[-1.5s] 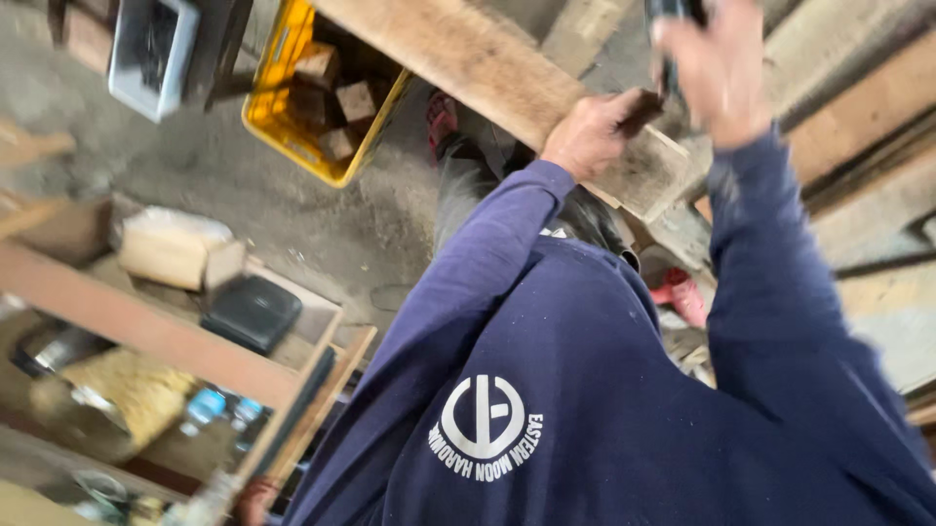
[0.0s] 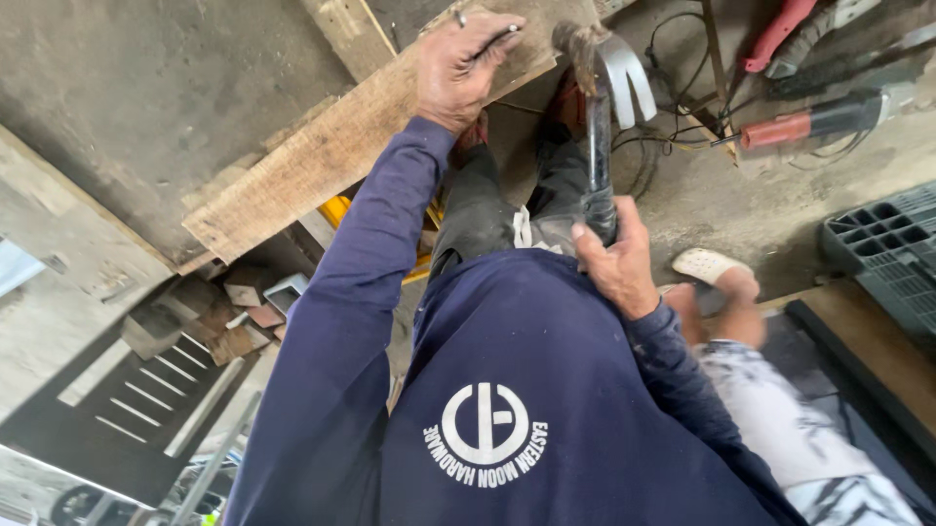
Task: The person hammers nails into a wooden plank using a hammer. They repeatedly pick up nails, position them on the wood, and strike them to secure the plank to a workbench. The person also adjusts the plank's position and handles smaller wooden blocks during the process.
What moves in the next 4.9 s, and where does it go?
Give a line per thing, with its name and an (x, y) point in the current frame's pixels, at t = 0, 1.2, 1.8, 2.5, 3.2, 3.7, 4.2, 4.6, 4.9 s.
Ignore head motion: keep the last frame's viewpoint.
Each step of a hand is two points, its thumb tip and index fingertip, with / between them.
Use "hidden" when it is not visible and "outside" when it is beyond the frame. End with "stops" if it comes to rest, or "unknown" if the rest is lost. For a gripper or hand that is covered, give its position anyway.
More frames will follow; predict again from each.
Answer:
claw hammer with black grip: (600, 131) (635, 154) (577, 176) (772, 444) (570, 171) (591, 155) (587, 128) (606, 121) (613, 119)
wide wooden plank: (373, 124) (353, 130) (374, 158) (341, 153) (337, 145) (341, 148) (365, 136) (361, 150) (358, 150)
handful of nails: (497, 35) (451, 58) hidden hidden hidden hidden hidden (447, 68) (465, 48)
left hand: (512, 38)/(515, 21) (483, 42)/(466, 6) (465, 76)/(448, 46) (443, 39)/(431, 32) (428, 37)/(428, 28) (460, 27)/(455, 29) (437, 19)/(445, 24) (475, 45)/(477, 36) (485, 39)/(481, 29)
right hand: (577, 225)/(590, 212) (608, 236)/(609, 239) (586, 256)/(591, 247) (696, 445)/(682, 373) (580, 230)/(580, 237) (579, 211)/(584, 218) (597, 192)/(601, 201) (608, 182)/(615, 194) (614, 195)/(617, 201)

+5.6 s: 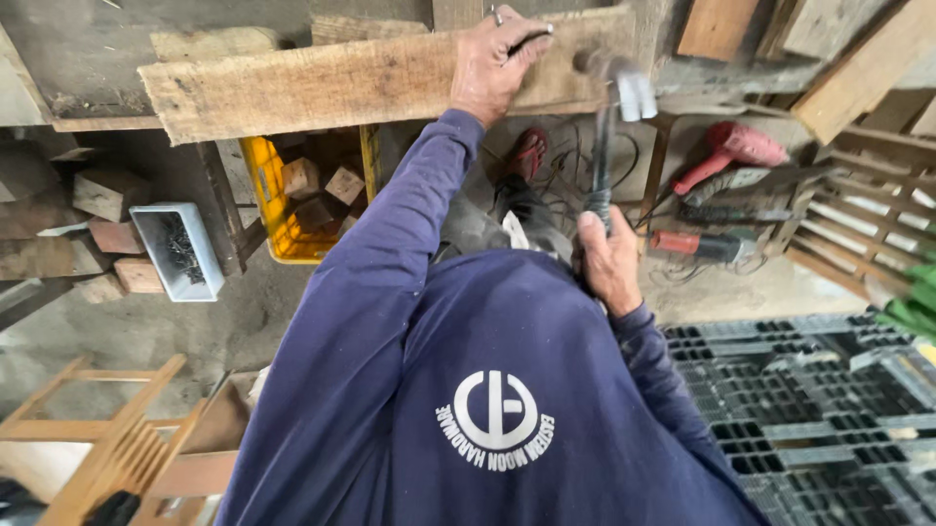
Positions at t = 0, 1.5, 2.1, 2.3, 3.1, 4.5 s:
claw hammer with black grip: (603, 153) (718, 181) (568, 98) outside hidden hidden
wide wooden plank: (383, 80) (358, 76) (345, 71) (309, 95) (209, 128) (210, 99)
small wooden block: (366, 29) (366, 29) (366, 29) (366, 29) (366, 29) outside
left hand: (549, 38)/(544, 23) outside outside (367, 16)/(373, 12) (35, 189)/(51, 177) (5, 158)/(31, 149)
right hand: (585, 216)/(582, 221) (735, 209)/(697, 178) (581, 163)/(590, 149) (596, 56)/(624, 39) (207, 217)/(187, 180) (205, 142)/(232, 113)

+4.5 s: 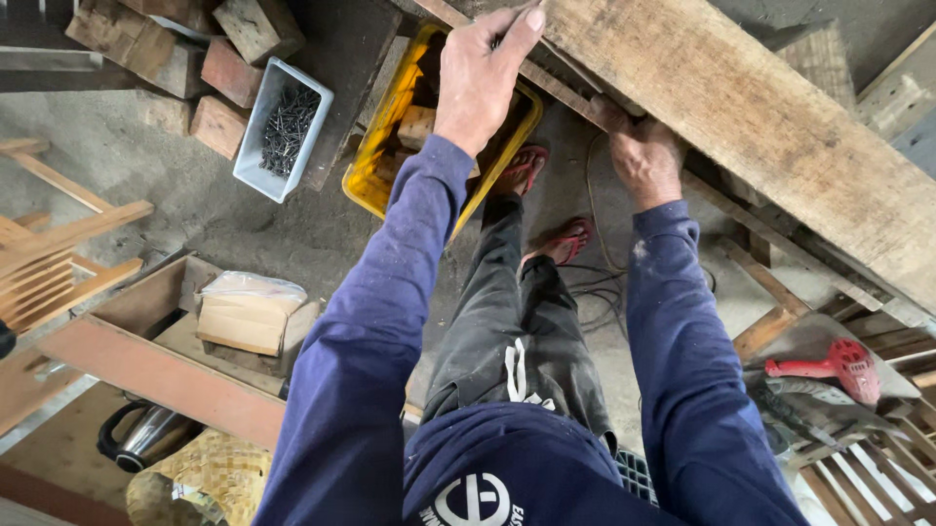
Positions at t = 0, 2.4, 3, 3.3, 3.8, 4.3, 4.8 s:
wide wooden plank: (760, 131) (751, 130) (746, 167) (706, 139) (730, 137) (731, 121) (735, 126)
small wooden block: (652, 19) (652, 19) (652, 19) (640, 14) (585, 22) hidden hidden
small wooden block: (804, 70) (838, 66) (835, 97) (835, 92) (842, 110) (830, 81) (830, 74)
right hand: (606, 109)/(634, 94) (620, 104)/(659, 68) (630, 174)/(698, 147) (656, 191)/(672, 168) (662, 199)/(665, 168) (597, 135)/(631, 104) (604, 132)/(618, 112)

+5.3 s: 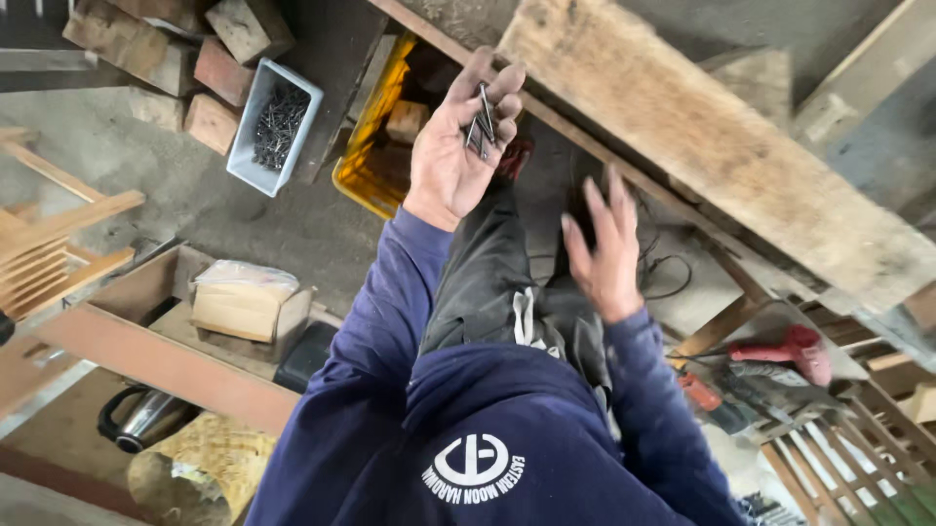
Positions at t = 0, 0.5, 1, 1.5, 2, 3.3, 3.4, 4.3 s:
claw hammer with black grip: (927, 223) (927, 223) (913, 205) (907, 168) (604, 112) (683, 90) (664, 93) (656, 56)
wide wooden plank: (709, 146) (709, 146) (709, 146) (639, 204) (553, 179) (574, 144) stops
handful of nails: (481, 124) (589, 152) (557, 163) hidden hidden hidden hidden hidden
single steel nail: hidden hidden hidden (511, 63) (486, 76) (492, 65) stops
small wooden block: hidden hidden hidden hidden (486, 70) (506, 52) (504, 48) (500, 59)
left hand: (466, 100)/(482, 60) (572, 119)/(580, 105) (527, 128)/(541, 127) (523, 55)/(507, 47) (518, 71)/(508, 62) (553, 100)/(517, 101) (554, 103)/(522, 102) (550, 124)/(517, 113)
right hand: (573, 222)/(595, 185) (851, 202)/(882, 175) (895, 246)/(934, 240) (831, 267)/(836, 235) (635, 199)/(646, 186) (738, 125)/(699, 172) (735, 120)/(693, 170) (726, 86)/(690, 146)

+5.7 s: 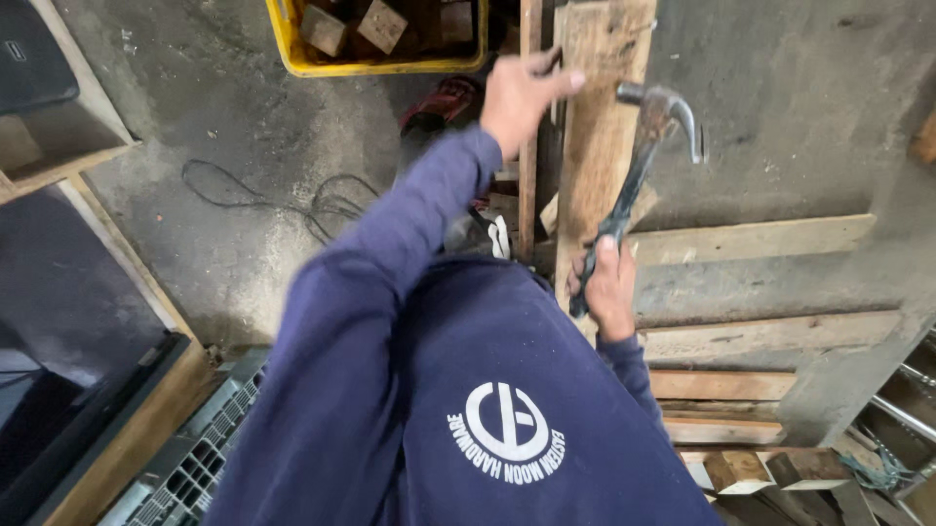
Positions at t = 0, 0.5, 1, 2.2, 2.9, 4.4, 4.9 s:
claw hammer with black grip: (633, 183) (617, 158) (822, 254) (660, 119) (633, 194) (759, 224) (688, 205)
wide wooden plank: (600, 146) (593, 134) (584, 157) (590, 164) (582, 163) hidden hidden
left hand: (574, 63)/(555, 43) outside/(530, 3) outside/(520, 4) outside outside unknown
right hand: (610, 235)/(593, 243) (594, 208)/(584, 217) (686, 204)/(680, 187) (638, 168)/(632, 181) (583, 253)/(583, 244) (766, 226)/(696, 239) (714, 212)/(657, 215)

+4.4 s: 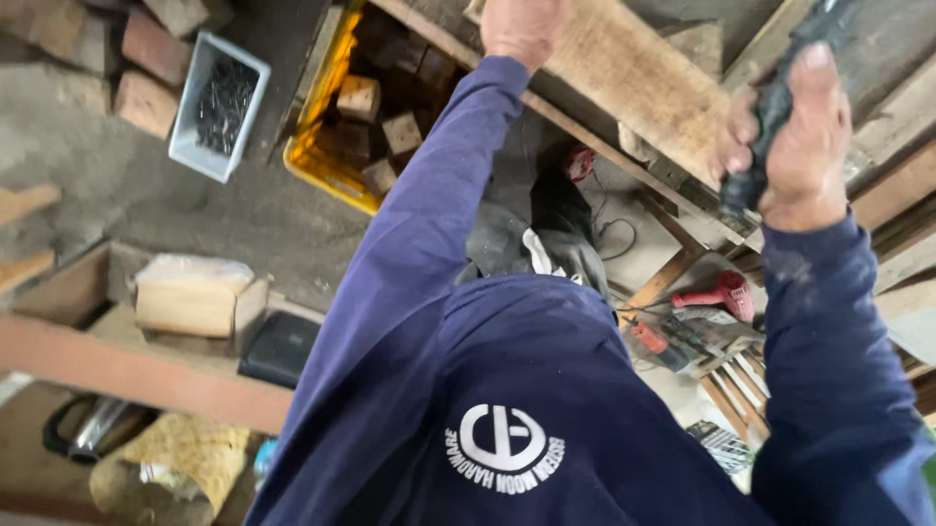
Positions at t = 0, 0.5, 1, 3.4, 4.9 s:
claw hammer with black grip: (804, 58) (700, 117) (684, 192) (691, 130) hidden
wide wooden plank: hidden hidden (709, 131) (684, 130) (632, 197)
small wooden block: (690, 47) hidden hidden hidden (570, 187)
right hand: (809, 59)/(751, 124) (724, 107)/(688, 141) (635, 237)/(645, 238) (662, 210)/(669, 202) (569, 211)/(605, 198)

